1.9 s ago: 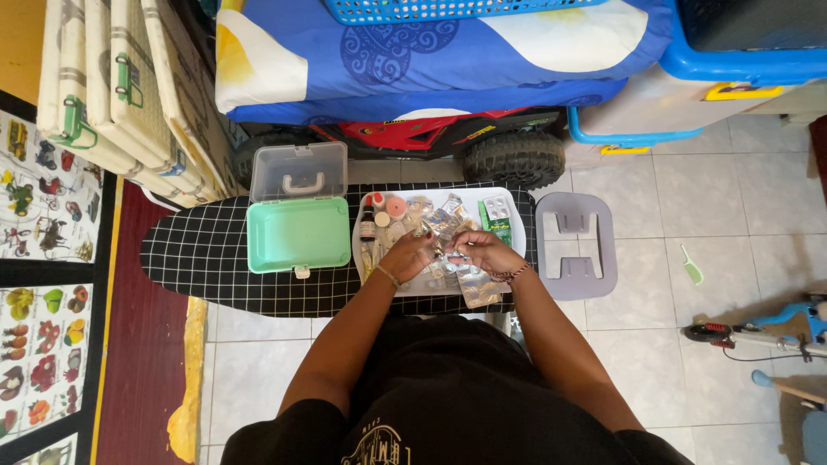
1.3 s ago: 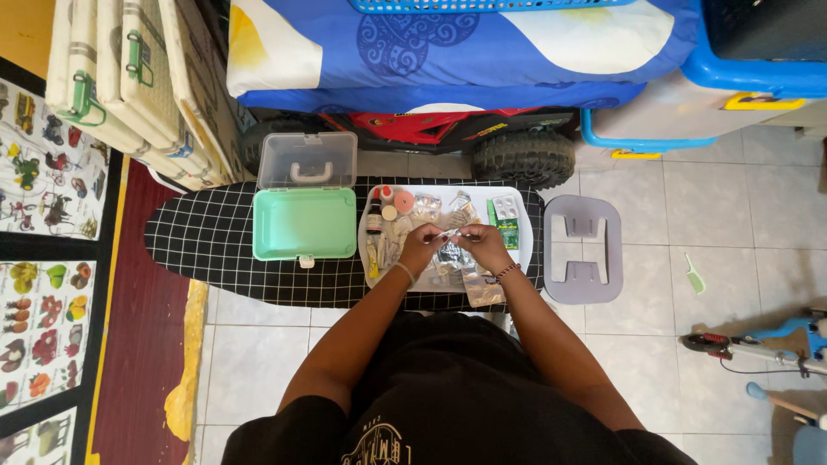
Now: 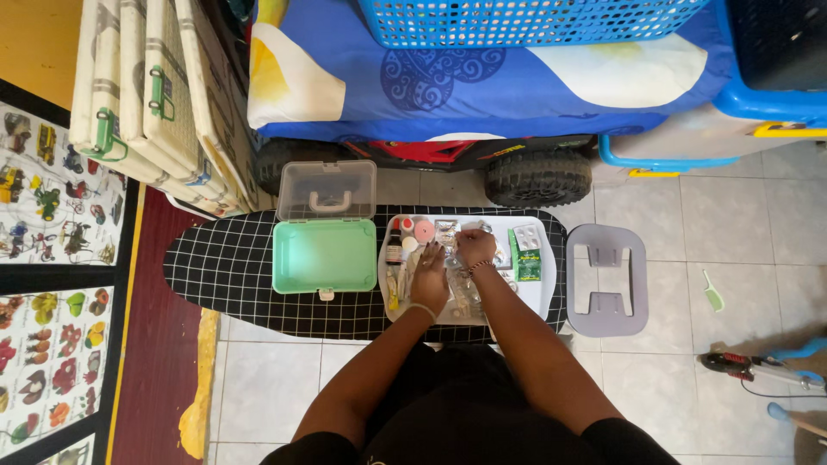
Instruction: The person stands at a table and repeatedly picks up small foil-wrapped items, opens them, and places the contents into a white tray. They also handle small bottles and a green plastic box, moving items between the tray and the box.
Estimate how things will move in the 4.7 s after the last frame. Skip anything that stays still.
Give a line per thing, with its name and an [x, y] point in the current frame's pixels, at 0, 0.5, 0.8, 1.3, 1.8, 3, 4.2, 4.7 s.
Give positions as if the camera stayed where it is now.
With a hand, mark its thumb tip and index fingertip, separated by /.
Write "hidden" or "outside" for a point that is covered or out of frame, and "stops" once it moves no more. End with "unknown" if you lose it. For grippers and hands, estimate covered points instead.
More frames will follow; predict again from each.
white and silver pill blister pack: hidden hidden hidden hidden hidden hidden [472, 275] [455, 268]
small metal scissors: hidden hidden hidden hidden hidden [510, 303] [510, 287] [520, 282]
small foil offcut: hidden [461, 232] [486, 237] [629, 346] [632, 418] hidden hidden hidden
left hand: [440, 271]/[442, 248] [458, 274]/[456, 245] [472, 248]/[474, 232] [627, 344]/[624, 336] [636, 412]/[638, 400] [455, 279]/[454, 277] [484, 284]/[483, 278] [472, 261]/[473, 247]
right hand: [458, 233]/[461, 235] [456, 228]/[462, 230] [502, 236]/[493, 223] [638, 350]/[646, 342] [642, 428]/[641, 427] [507, 308]/[516, 292] [501, 292]/[509, 283] [508, 282]/[519, 276]

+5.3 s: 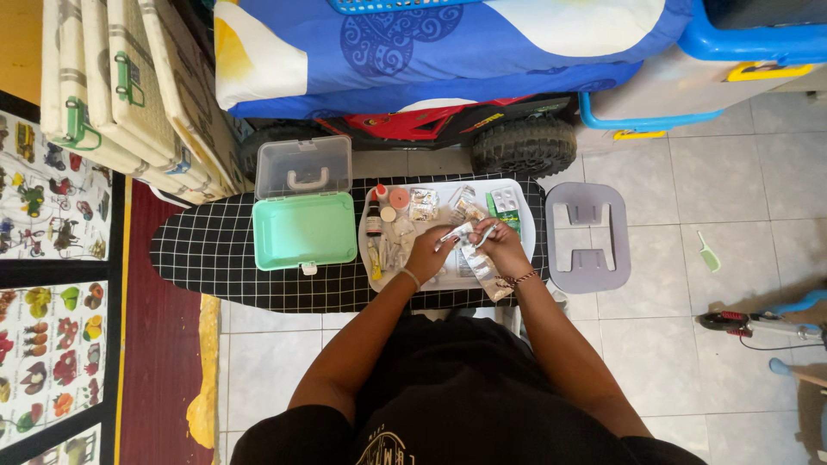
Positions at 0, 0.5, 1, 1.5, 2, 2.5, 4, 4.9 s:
white and silver pill blister pack: [451, 236] [438, 234] [444, 228] [436, 223] [439, 223] [440, 224] [464, 220] [436, 232]
left hand: [457, 240]/[457, 227] [443, 236]/[444, 218] [451, 239]/[454, 214] [446, 229]/[448, 212] [447, 227]/[449, 213] [450, 223]/[450, 212] [448, 222]/[453, 218] [424, 226]/[423, 228]
right hand: [471, 237]/[477, 230] [490, 242]/[483, 231] [461, 233]/[458, 232] [465, 224]/[465, 220] [465, 224]/[468, 217] [463, 224]/[456, 211] [465, 204]/[463, 197] [449, 230]/[448, 231]

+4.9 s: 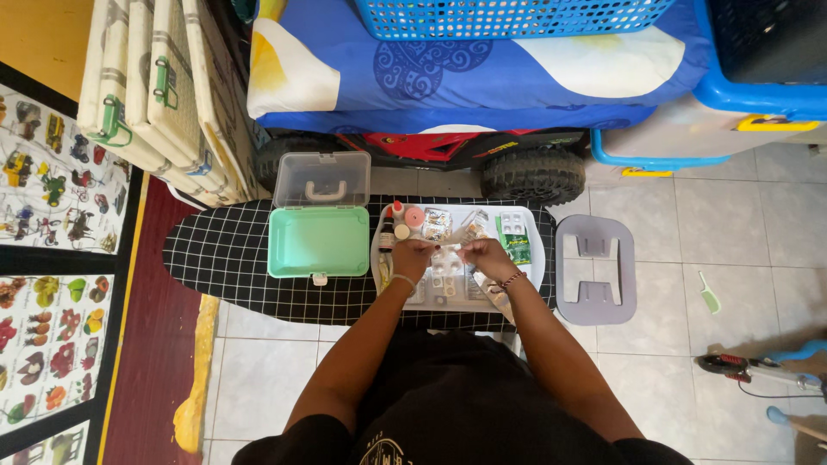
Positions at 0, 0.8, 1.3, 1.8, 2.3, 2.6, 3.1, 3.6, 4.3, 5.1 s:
white and silver pill blister pack: [447, 254] [438, 219] [440, 220] stops
long silver blister strip: [473, 223] [477, 229] [480, 232] [491, 222] [494, 231] [491, 230] [472, 215] [465, 217] [485, 211] [471, 235]
small metal scissors: hidden hidden hidden hidden hidden hidden hidden [488, 271] [493, 243] [486, 260]
left hand: [436, 247]/[434, 250] [444, 258]/[445, 232] [451, 255]/[455, 232] [467, 226]/[464, 208] [477, 231]/[479, 231] [468, 220]/[473, 221] [463, 221]/[466, 224] [458, 223]/[459, 221] [482, 216]/[479, 213] [472, 239]/[466, 240]
right hand: [460, 253]/[459, 254] [454, 225]/[456, 226] [491, 228]/[495, 223] [509, 215]/[509, 214] [509, 229]/[510, 235] [512, 229]/[507, 239] [505, 248]/[504, 241] [506, 277]/[504, 260] [494, 247]/[491, 231] [487, 263]/[480, 255]

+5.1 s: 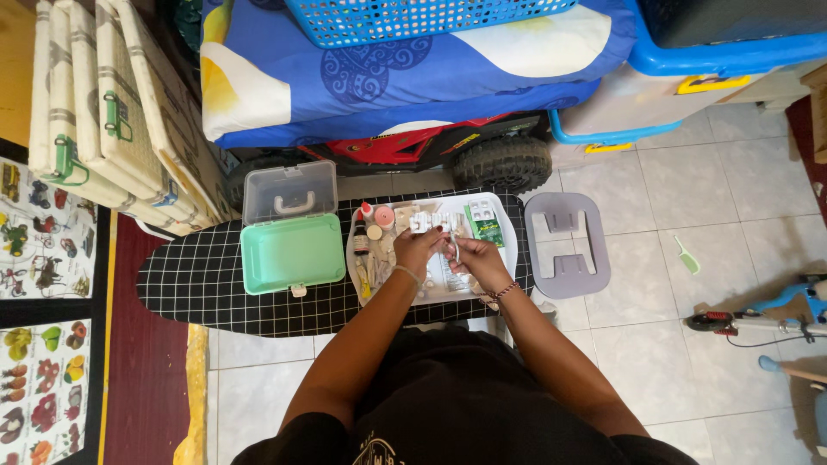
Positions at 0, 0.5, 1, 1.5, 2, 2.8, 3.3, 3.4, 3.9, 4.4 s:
long silver blister strip: [434, 222] [429, 238] [430, 239] [427, 232] [427, 227] [433, 226] stops
small metal scissors: [455, 245] [447, 256] [449, 259] [443, 263] [439, 262] [446, 258] stops
left hand: [438, 227]/[433, 229] [428, 244]/[422, 245] [430, 248]/[425, 244] [419, 237]/[419, 243] [420, 231]/[416, 236] [427, 231]/[423, 235] [425, 230]/[421, 238] [425, 229]/[420, 238] [431, 233]/[424, 243] [433, 237]/[426, 247]
right hand: [456, 248]/[449, 242] [447, 262]/[440, 257] [448, 258]/[443, 255] [444, 267]/[439, 261] [442, 267]/[442, 264] [445, 259]/[444, 258] stops

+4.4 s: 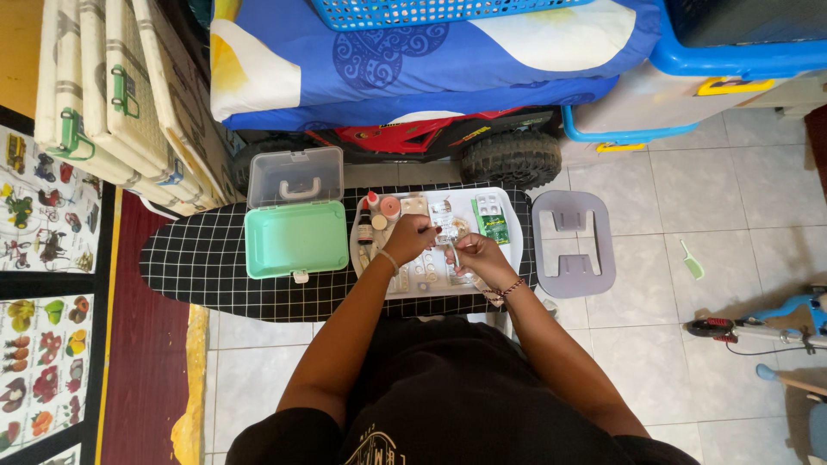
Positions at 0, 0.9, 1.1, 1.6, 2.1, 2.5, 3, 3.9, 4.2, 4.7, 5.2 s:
long silver blister strip: [443, 220] [446, 222] [446, 223] [447, 227] [449, 230] [449, 231] [450, 237] [450, 237] [449, 237] [448, 242] [445, 245]
left hand: [440, 230]/[432, 240] [444, 233]/[437, 242] [444, 234]/[437, 243] [445, 238]/[436, 249] [446, 221]/[435, 230] [446, 225]/[440, 232] [442, 234]/[437, 241] [446, 238]/[443, 245] [447, 242]/[442, 248] [444, 244]/[440, 250] [443, 249]/[438, 252]
right hand: [449, 253]/[455, 252] [452, 250]/[456, 236] [451, 251]/[455, 237] [454, 252]/[454, 245] [452, 253]/[452, 248] [453, 251]/[453, 248] [452, 255]/[459, 234] [455, 255]/[463, 234] [455, 255]/[460, 232] [454, 257]/[456, 242] [451, 261]/[452, 252]

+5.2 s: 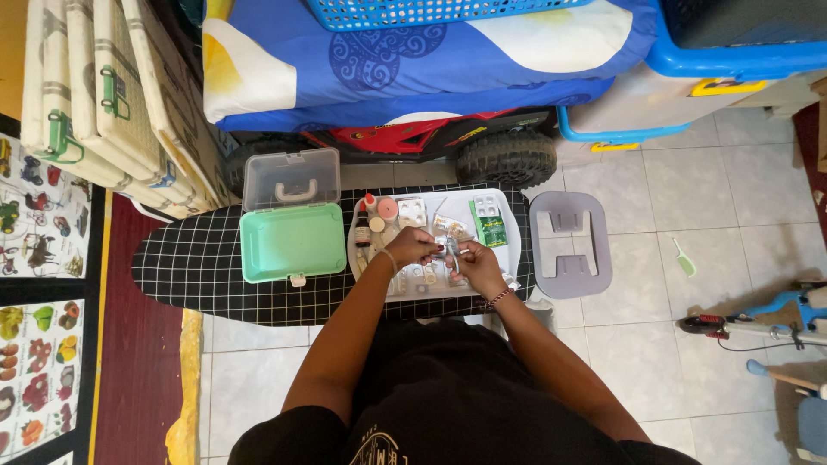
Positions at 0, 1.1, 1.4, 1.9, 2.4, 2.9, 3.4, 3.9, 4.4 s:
small metal scissors: [454, 258] [468, 245] [473, 253] [471, 246] [471, 243] [465, 223] [478, 235] [523, 245] [592, 338]
small foil offcut: hidden hidden hidden [439, 251] [452, 232] [460, 228] [461, 233] [508, 243] [584, 332]
left hand: [441, 248]/[436, 251] [443, 276]/[440, 270] [439, 283]/[439, 278] [442, 251]/[441, 249] [450, 234]/[451, 232] [455, 235]/[457, 229] [455, 232]/[458, 227] [504, 244]/[508, 241] [574, 329]/[589, 326]
right hand: [450, 260]/[451, 251] [474, 273]/[483, 243] [474, 276]/[477, 253] [471, 250]/[474, 241] [455, 246]/[457, 239] [462, 238]/[466, 221] [469, 238]/[468, 236] [513, 244]/[516, 240] [595, 336]/[594, 332]

